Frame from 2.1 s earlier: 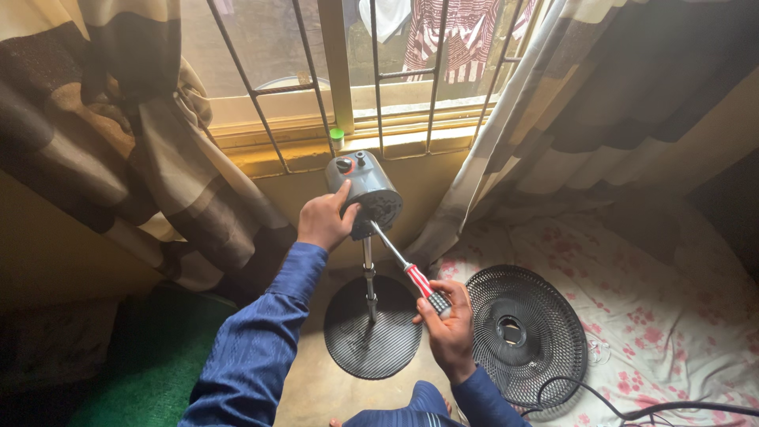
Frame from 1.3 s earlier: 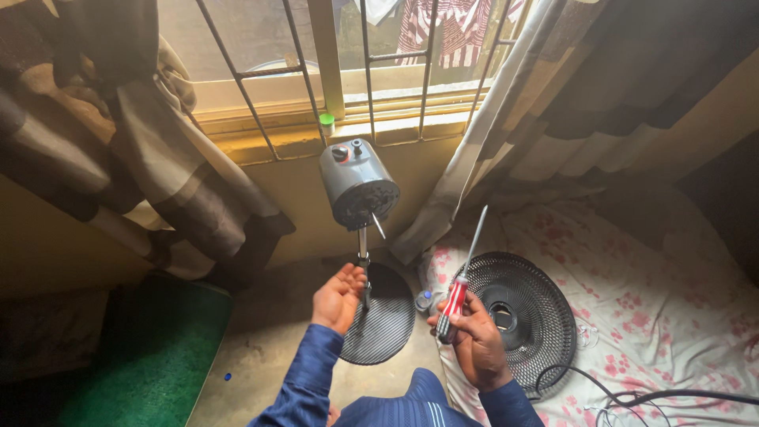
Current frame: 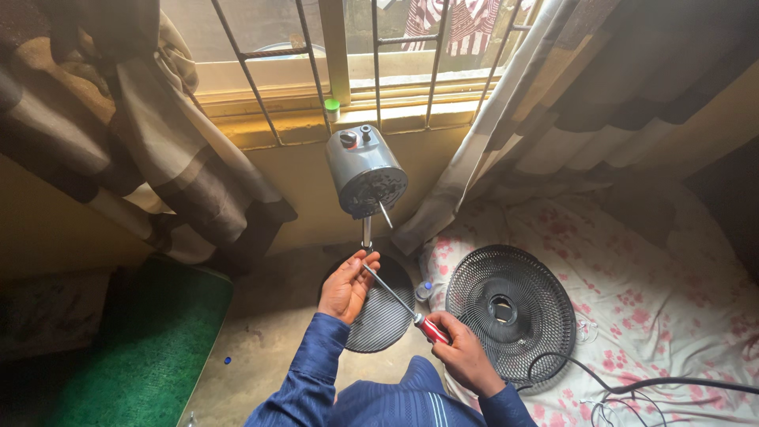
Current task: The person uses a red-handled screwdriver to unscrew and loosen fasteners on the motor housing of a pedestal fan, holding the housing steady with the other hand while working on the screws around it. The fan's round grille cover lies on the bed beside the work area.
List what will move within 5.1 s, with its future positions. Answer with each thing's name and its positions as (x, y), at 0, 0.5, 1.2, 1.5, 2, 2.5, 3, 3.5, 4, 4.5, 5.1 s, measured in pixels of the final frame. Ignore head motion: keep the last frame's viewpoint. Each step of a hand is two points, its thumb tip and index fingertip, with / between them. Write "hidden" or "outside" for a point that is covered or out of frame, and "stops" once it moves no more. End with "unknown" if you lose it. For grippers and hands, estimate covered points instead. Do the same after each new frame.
red-handled screwdriver: (419, 319) (420, 319) (423, 316) (420, 313) (417, 310) (419, 311) (417, 306) (410, 309) (402, 306) (393, 304) (396, 294)
left hand: (355, 260)/(362, 254) (355, 262)/(364, 255) (347, 254)/(355, 250) (350, 253)/(356, 246) (351, 256)/(353, 247) (354, 258)/(358, 251) (349, 258)/(356, 256) (350, 251)/(357, 250) (354, 243)/(362, 243) (355, 240)/(363, 237) (321, 233)/(340, 233)
right hand: (438, 347)/(428, 324) (437, 349)/(427, 326) (442, 344)/(432, 319) (442, 342)/(430, 313) (440, 340)/(432, 315) (440, 336)/(434, 312) (441, 336)/(433, 308) (429, 338)/(423, 313) (413, 337)/(411, 310) (402, 335)/(400, 309) (404, 326)/(402, 301)

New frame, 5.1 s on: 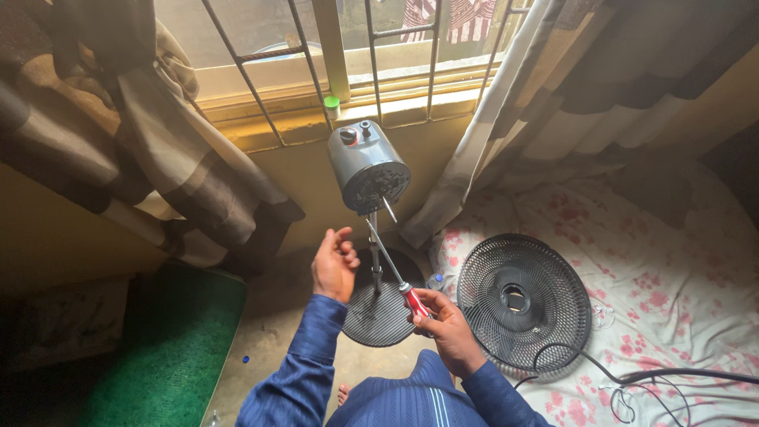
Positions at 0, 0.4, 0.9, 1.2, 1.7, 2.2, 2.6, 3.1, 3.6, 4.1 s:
red-handled screwdriver: (406, 288) (412, 277) (411, 267) (409, 263) (410, 259) (410, 259) (411, 259) (410, 259) (409, 255) (411, 247)
left hand: (328, 231)/(347, 230) (355, 197)/(332, 156) (356, 197)/(377, 132) (358, 192)/(373, 139) (362, 187)/(374, 138) (364, 186)/(375, 138) (365, 185)/(375, 137) (366, 187)/(374, 138) (364, 187)/(373, 137) (365, 185)/(368, 136)
right hand: (416, 319)/(413, 295) (421, 307)/(419, 285) (416, 295)/(416, 274) (414, 293)/(415, 270) (415, 288)/(416, 267) (416, 287)/(416, 266) (416, 287)/(416, 266) (416, 286)/(416, 266) (410, 287)/(422, 268) (419, 279)/(435, 262)

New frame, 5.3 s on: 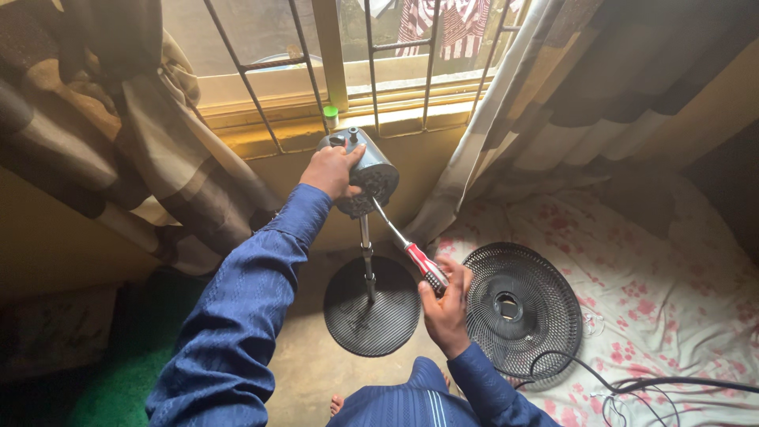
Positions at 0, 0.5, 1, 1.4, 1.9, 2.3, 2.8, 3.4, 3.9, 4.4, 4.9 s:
right hand: (424, 283)/(441, 260) (428, 277)/(439, 261) (435, 274)/(439, 262) (441, 269)/(444, 260) (442, 273)/(443, 257) (435, 270)/(443, 262) (430, 277)/(442, 263) (434, 275)/(442, 265) (431, 270)/(440, 260) (441, 265)/(436, 262) (428, 272)/(439, 256)

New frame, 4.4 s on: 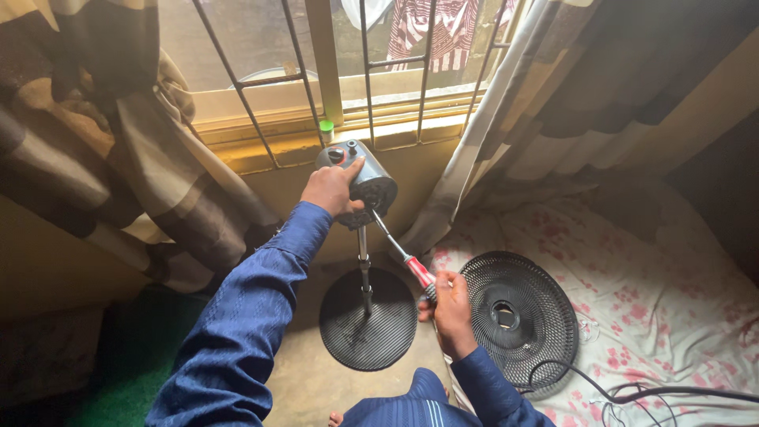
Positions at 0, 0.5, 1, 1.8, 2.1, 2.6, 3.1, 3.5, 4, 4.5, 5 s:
red-handled screwdriver: (409, 260) (410, 257) (407, 255) (405, 255) (403, 257) (398, 258) (397, 258) (410, 294) (413, 321) (417, 321) (427, 314)
left hand: (360, 207)/(362, 157) (357, 208)/(359, 159) (354, 203)/(359, 157) (344, 212)/(359, 156) (346, 208)/(360, 154) (354, 195)/(362, 153) (357, 191)/(364, 152) (364, 206)/(349, 157) (329, 282)/(331, 265) (335, 294)/(346, 296) (352, 290)/(360, 281)
right hand: (440, 276)/(434, 274) (427, 284)/(437, 267) (439, 273)/(434, 272) (433, 277)/(433, 271) (417, 288)/(427, 270) (420, 284)/(421, 278) (417, 282)/(413, 278) (434, 321)/(429, 313) (447, 342)/(437, 333) (451, 338)/(444, 327) (459, 332)/(454, 321)

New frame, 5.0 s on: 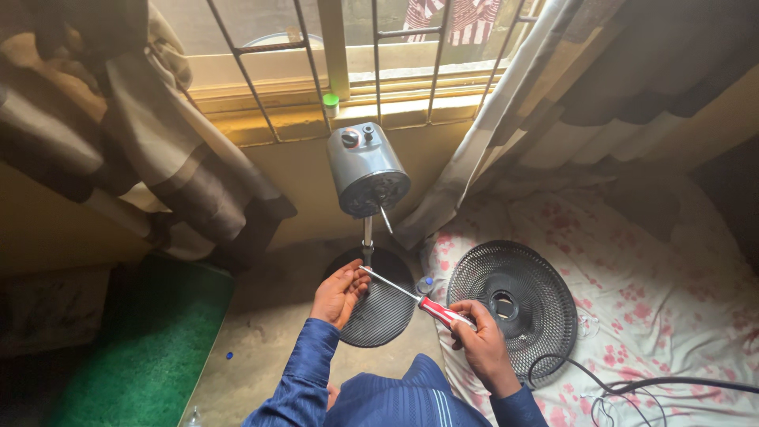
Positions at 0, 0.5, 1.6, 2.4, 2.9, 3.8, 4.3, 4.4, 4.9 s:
left hand: (350, 270)/(359, 262) (353, 271)/(355, 265) (351, 264)/(356, 257) (355, 266)/(359, 257) (351, 264)/(356, 260) (347, 246)/(354, 241) (353, 245)/(359, 240) stops

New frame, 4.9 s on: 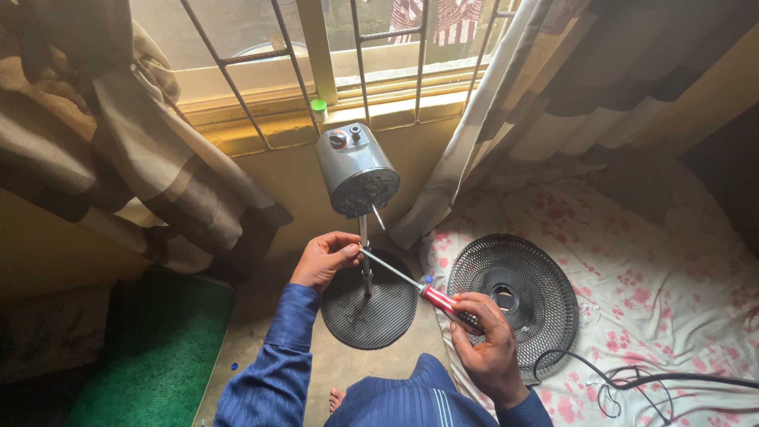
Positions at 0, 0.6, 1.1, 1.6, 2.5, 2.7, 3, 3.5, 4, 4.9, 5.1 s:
red-handled screwdriver: (425, 289) (421, 291) (416, 291) (409, 297) (395, 275) (392, 272) stops
left hand: (354, 247)/(358, 240) (354, 240)/(359, 238) (353, 235)/(359, 234) (361, 237)/(367, 235) (333, 200)/(320, 171) (347, 203)/(348, 146) (336, 198)/(354, 148) (334, 196)/(356, 152) stops
right hand: (455, 326)/(456, 307) (440, 320)/(443, 302) (433, 322)/(436, 305) (420, 328)/(421, 309) (409, 303)/(406, 290) (408, 299)/(404, 286) (406, 296)/(403, 282) (405, 295)/(402, 281) (405, 296)/(402, 282) (404, 296)/(401, 281) (398, 304)/(409, 280)

